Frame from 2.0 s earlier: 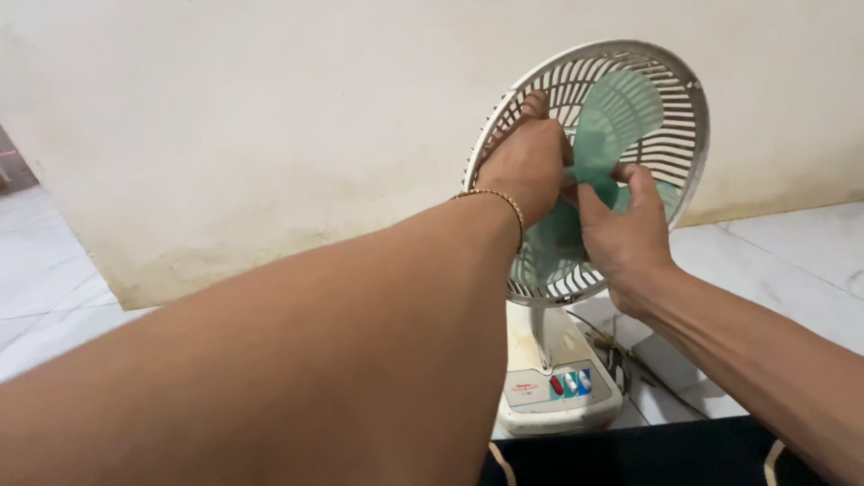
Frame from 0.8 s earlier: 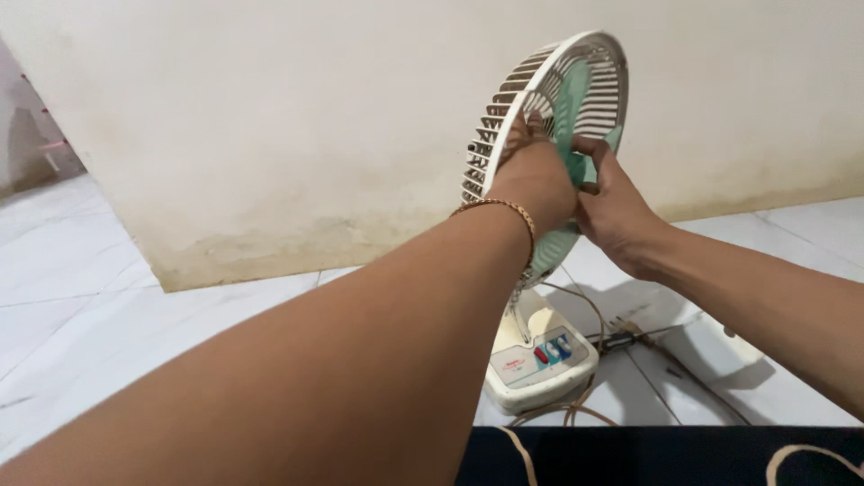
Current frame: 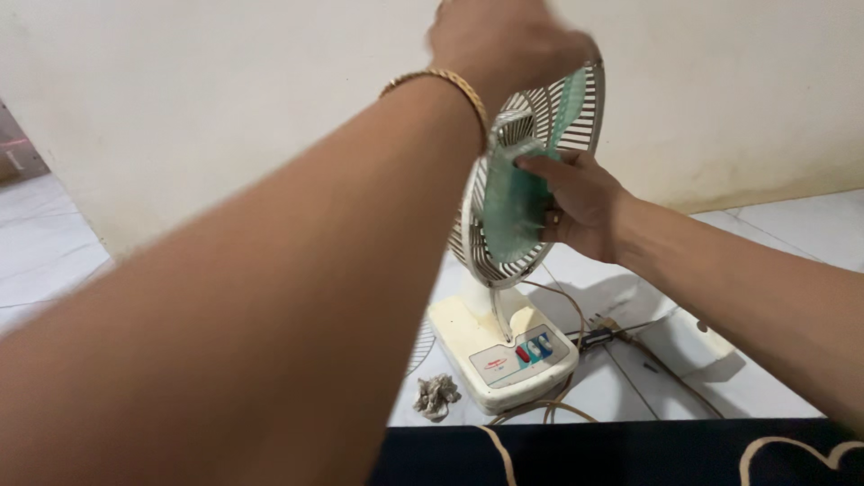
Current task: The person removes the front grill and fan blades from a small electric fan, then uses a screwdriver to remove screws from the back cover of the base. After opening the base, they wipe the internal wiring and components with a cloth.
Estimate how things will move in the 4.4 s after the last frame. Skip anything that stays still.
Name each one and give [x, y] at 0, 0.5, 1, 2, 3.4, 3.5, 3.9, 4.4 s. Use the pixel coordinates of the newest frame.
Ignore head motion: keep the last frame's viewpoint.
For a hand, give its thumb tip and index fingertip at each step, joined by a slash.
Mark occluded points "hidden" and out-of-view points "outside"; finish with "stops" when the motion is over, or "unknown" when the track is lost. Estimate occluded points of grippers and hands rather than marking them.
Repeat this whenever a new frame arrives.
white electric fan body: [497, 270] [499, 272] [529, 265] [502, 278] [500, 286] [499, 285] [499, 286] [535, 280]
green fan blades: [529, 175] [533, 163] [545, 181] [540, 186] [550, 178] [549, 177] [549, 178] [573, 173]
left hand: [561, 53]/[533, 30] [508, 68]/[499, 75] [514, 89]/[509, 91] [516, 96]/[503, 65] [508, 170]/[516, 151] [501, 171]/[512, 152] [512, 153]/[525, 127] [528, 129]/[532, 125]
right hand: [526, 164]/[521, 167] [508, 171]/[538, 157] [522, 156]/[509, 174] [528, 164]/[521, 177] [512, 186]/[556, 171] [513, 188]/[557, 171] [520, 182]/[560, 164] [539, 170]/[547, 188]

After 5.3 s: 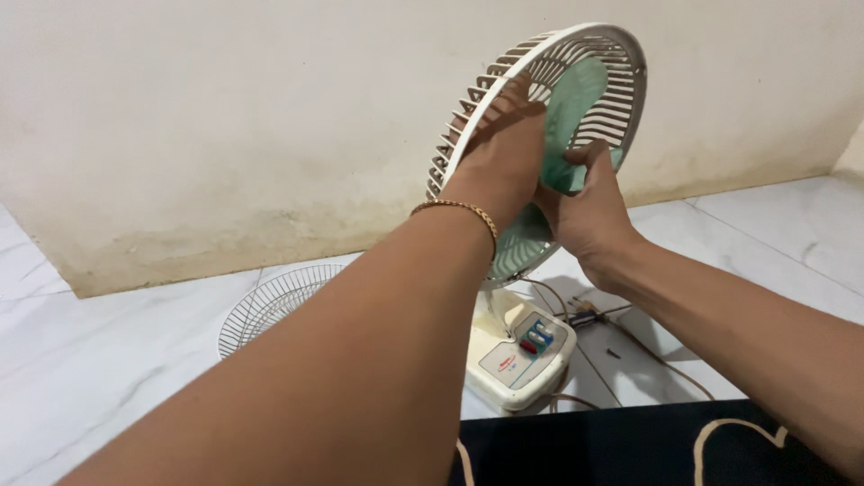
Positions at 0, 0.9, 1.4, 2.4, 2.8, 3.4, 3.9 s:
white electric fan body: [499, 281] [517, 278] [454, 191] [465, 204] [474, 222] [476, 244] [478, 232]
green fan blades: [562, 167] [564, 165] [688, 245] [607, 247] [608, 273] [577, 288] [635, 242]
left hand: [519, 134]/[516, 106] [523, 135]/[525, 124] [543, 262]/[527, 198] [564, 299]/[564, 277] [552, 333]/[559, 311] [532, 331]/[542, 325] [575, 280]/[577, 272]
right hand: [524, 180]/[561, 161] [542, 163]/[567, 182] [627, 244]/[663, 233] [564, 271]/[613, 251] [560, 299]/[602, 282] [544, 295]/[583, 286] [604, 260]/[634, 238]

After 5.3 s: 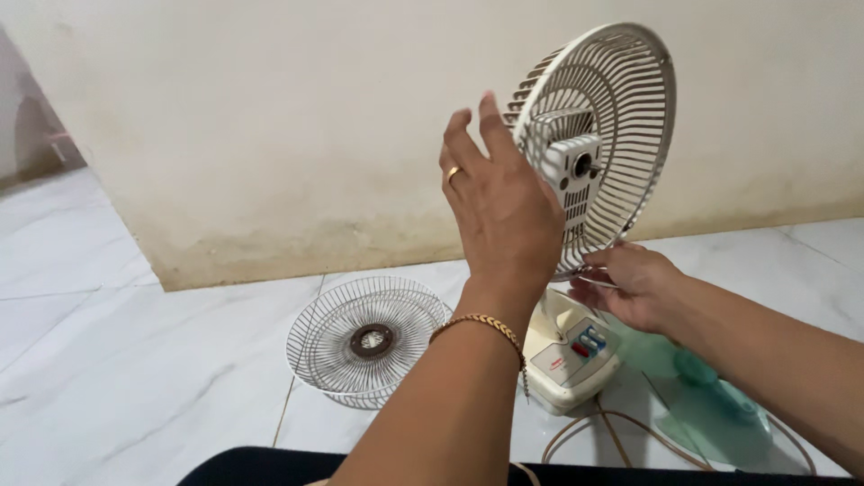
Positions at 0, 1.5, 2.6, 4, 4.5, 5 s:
white electric fan body: [567, 263] [547, 271] [542, 270] [532, 249] [537, 270] [538, 283]
left hand: [533, 177]/[485, 94] [559, 308]/[502, 273] [566, 299]/[525, 289] [559, 288]/[525, 284] [568, 301]/[549, 323] [559, 307]/[549, 333]
right hand: [589, 259]/[585, 254] [629, 314]/[627, 319] [619, 358]/[618, 371] [638, 324]/[628, 343] [645, 281]/[646, 299] [634, 256]/[644, 274]

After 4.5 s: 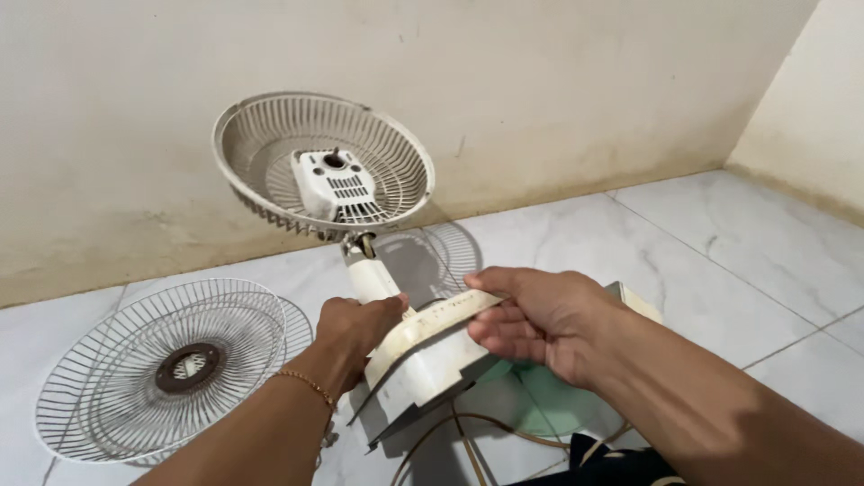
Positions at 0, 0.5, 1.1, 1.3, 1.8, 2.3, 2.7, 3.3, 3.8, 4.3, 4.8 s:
white electric fan body: [367, 270] [369, 284] [402, 316] [408, 286] [372, 282] [382, 259] [369, 263] [361, 261] [371, 251] [396, 247] [404, 246]
blue and white screwdriver: hidden hidden hidden hidden hidden hidden hidden hidden [575, 389] [546, 355] [514, 340]
left hand: [406, 300]/[389, 324] [398, 306]/[392, 334] [390, 313]/[401, 332] [385, 283]/[399, 304] [358, 274]/[379, 303] [265, 179]/[328, 210] [334, 185]/[312, 228] [321, 184]/[307, 228] [336, 171]/[307, 217] [373, 170]/[342, 217] [386, 172]/[354, 218]
right hand: [474, 279]/[477, 297] [461, 254]/[472, 272] [448, 211]/[451, 226] [509, 162]/[511, 173] [464, 256]/[453, 293] [452, 254]/[446, 303] [441, 254]/[437, 294] [442, 257]/[440, 286] [532, 273]/[532, 280] [561, 347]/[576, 358] [504, 359]/[548, 377]

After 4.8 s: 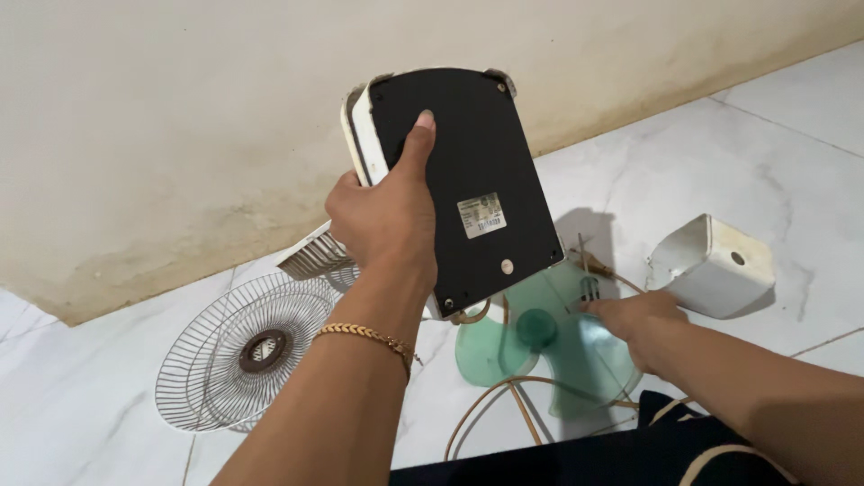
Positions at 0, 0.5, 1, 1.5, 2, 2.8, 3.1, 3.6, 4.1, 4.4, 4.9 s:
white electric fan body: [456, 196] [445, 200] [432, 196] [429, 196] [430, 196] [428, 203] [423, 214] [420, 215] stops
blue and white screwdriver: [590, 288] [630, 297] [660, 262] [561, 185] [640, 183] [595, 143] [583, 141] [571, 135] [585, 126] [576, 124] [596, 93]
left hand: [430, 124]/[408, 174] [411, 129]/[393, 175] [368, 122]/[376, 170] [346, 120]/[369, 180] [331, 113]/[367, 173] [328, 120]/[357, 188] [315, 119]/[349, 200] [313, 125]/[337, 222] [314, 127]/[349, 221] [316, 130]/[358, 207] [312, 129]/[350, 222]
right hand: [581, 308]/[633, 325] [629, 281]/[632, 306] [676, 237]/[654, 256] [585, 167]/[566, 216] [661, 155]/[633, 212] [616, 125]/[588, 167] [609, 130]/[582, 175] [588, 124]/[571, 179] [601, 120]/[574, 170] [600, 117]/[562, 165] [618, 89]/[610, 150]

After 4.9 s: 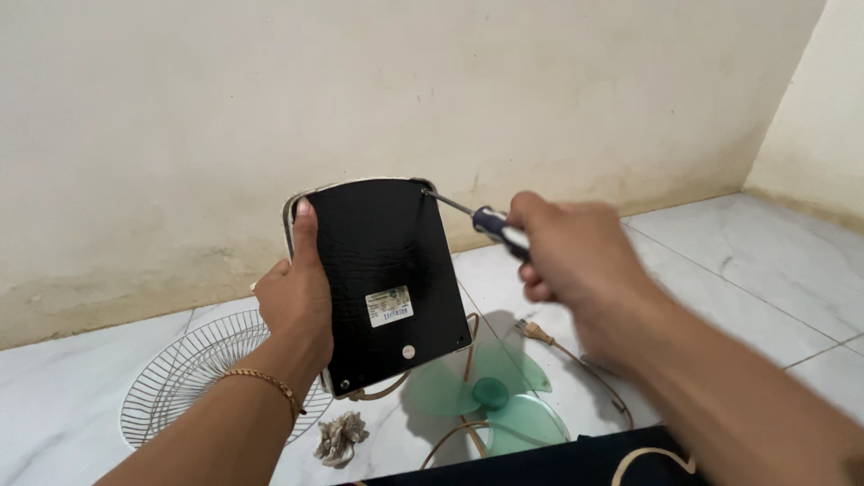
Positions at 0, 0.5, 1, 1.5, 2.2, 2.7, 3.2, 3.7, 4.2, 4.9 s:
white electric fan body: [378, 283] [381, 293] [379, 299] [381, 301] [379, 297] [383, 297] [378, 300] [387, 297] [383, 295] [380, 293]
blue and white screwdriver: [493, 224] [510, 210] [511, 209] [510, 211] [523, 191] [516, 185] [525, 194] [507, 184] stops
left hand: [305, 207]/[323, 281] [319, 213]/[326, 285] [321, 216]/[322, 288] [327, 219]/[321, 289] [316, 217]/[307, 296] [322, 220]/[324, 290] [311, 220]/[323, 282] [326, 221]/[328, 284] [319, 218]/[331, 273] [310, 216]/[332, 275]
right hand: [518, 213]/[515, 249] [532, 184]/[534, 215] [511, 213]/[519, 230] [487, 204]/[514, 218] [540, 190]/[568, 192] [546, 132]/[569, 173] [542, 220]/[539, 183] [519, 147]/[555, 118] [517, 191]/[547, 159] [534, 145]/[563, 170]

